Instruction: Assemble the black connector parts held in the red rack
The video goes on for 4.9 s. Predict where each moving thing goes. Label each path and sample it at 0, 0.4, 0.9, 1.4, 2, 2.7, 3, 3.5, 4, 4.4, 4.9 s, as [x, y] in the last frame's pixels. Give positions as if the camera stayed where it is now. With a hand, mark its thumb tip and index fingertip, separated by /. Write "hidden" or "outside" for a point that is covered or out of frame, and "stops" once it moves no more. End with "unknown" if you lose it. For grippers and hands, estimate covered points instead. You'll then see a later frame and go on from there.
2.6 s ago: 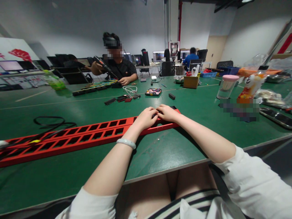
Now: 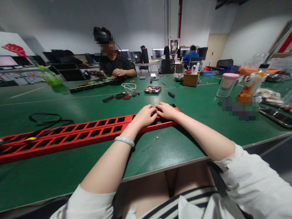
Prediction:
small black connector part: hidden hidden hidden hidden hidden [163, 99] [163, 102] [165, 104] [161, 109] stops
left hand: [157, 114]/[159, 113] [157, 114]/[159, 112] [157, 114]/[159, 112] [157, 114]/[159, 112] [156, 114]/[159, 109] [156, 114]/[158, 106] [156, 114]/[159, 110] [157, 115]/[160, 111] [157, 115]/[162, 113] stops
right hand: [156, 112]/[156, 110] [156, 112]/[155, 110] [156, 112]/[155, 110] [156, 112]/[155, 110] [156, 110]/[157, 110] [165, 99]/[165, 97] [164, 98]/[163, 101] [161, 107]/[162, 104] [161, 113]/[160, 107] [161, 114]/[158, 109] [161, 114]/[158, 110]

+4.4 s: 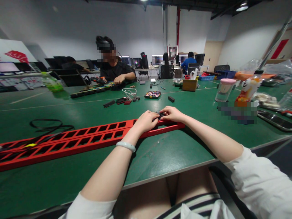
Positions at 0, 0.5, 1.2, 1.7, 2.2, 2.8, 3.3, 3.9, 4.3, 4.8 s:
small black connector part: [162, 114] [162, 114] [159, 115] [161, 112] [161, 112] [164, 108] [163, 111] stops
left hand: [159, 119]/[162, 118] [158, 119]/[162, 118] [157, 118]/[158, 113] [154, 117]/[158, 113] [154, 117]/[155, 114] [162, 121]/[168, 110] [162, 121]/[166, 114] stops
right hand: [162, 119]/[159, 114] [162, 119]/[159, 115] [160, 122]/[159, 117] [157, 124]/[158, 117] unknown

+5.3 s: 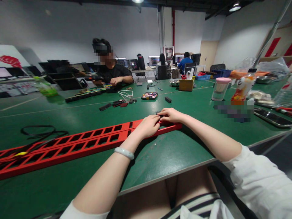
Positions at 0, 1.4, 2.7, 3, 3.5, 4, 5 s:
small black connector block: hidden hidden hidden hidden [153, 119] [153, 119] [151, 124]
left hand: [161, 123]/[163, 119] [159, 124]/[164, 117] [153, 119]/[154, 117] [153, 119]/[154, 117] [152, 121]/[154, 118] [152, 123]/[153, 120] [149, 126]/[153, 119]
right hand: [161, 120]/[157, 115] [159, 123]/[157, 118] [156, 119]/[152, 117] [153, 119]/[152, 117] [157, 116]/[152, 115] [152, 124]/[151, 116] [151, 134]/[151, 125]

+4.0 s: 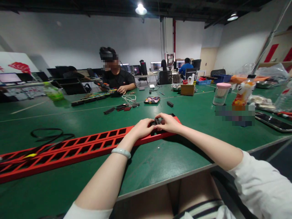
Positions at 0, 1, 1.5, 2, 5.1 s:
small black connector block: [157, 122] [154, 127] [154, 128] [154, 127] [153, 125]
right hand: [156, 128]/[155, 120] [155, 137]/[155, 129] [154, 137]/[154, 130] [154, 137]/[155, 129] [154, 135]/[153, 131]

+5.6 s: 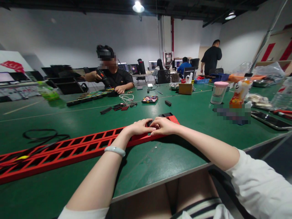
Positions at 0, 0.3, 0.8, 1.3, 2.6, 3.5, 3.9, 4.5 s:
small black connector block: [150, 124] [150, 124] [150, 124] [150, 123] [152, 133] [152, 133] [148, 129] [149, 127]
right hand: [152, 135]/[150, 129] [152, 135]/[150, 129] [152, 135]/[150, 129] [152, 136]/[154, 133] [163, 114]/[162, 114] [158, 117]/[157, 115] [149, 132]/[147, 128] [151, 132]/[147, 127]

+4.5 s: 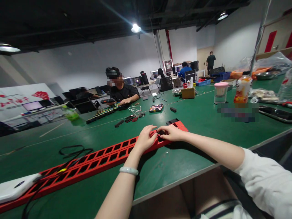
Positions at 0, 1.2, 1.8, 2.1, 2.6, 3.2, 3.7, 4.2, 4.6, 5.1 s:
right hand: [162, 138]/[157, 133] [161, 144]/[158, 136] [160, 143]/[158, 138] [160, 142]/[159, 138] [160, 142]/[158, 138] [160, 143]/[159, 139] [160, 136]/[160, 138] [160, 138]/[162, 139] [165, 125]/[164, 122] [166, 126]/[166, 126]

